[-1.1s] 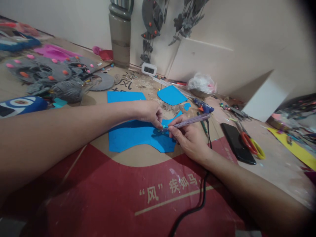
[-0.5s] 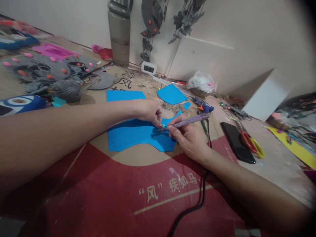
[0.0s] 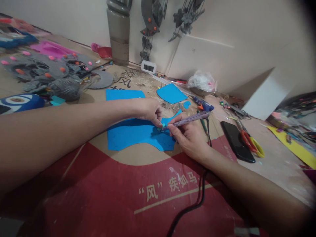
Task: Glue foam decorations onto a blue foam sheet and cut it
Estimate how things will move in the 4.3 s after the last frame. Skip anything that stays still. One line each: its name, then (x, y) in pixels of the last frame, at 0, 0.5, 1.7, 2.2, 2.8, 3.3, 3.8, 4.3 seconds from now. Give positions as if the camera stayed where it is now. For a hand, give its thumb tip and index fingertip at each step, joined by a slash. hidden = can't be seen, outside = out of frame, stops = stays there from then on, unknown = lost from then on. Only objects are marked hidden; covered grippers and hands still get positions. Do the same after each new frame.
translucent purple pen: (187, 120) (187, 120) (189, 119) (189, 118) (190, 117) stops
right hand: (167, 124)/(170, 132) (168, 124)/(170, 131) (169, 123)/(170, 129) (169, 122)/(173, 130) (171, 120)/(173, 126) (171, 119)/(173, 126) (173, 119)/(174, 125) (174, 118)/(174, 125)

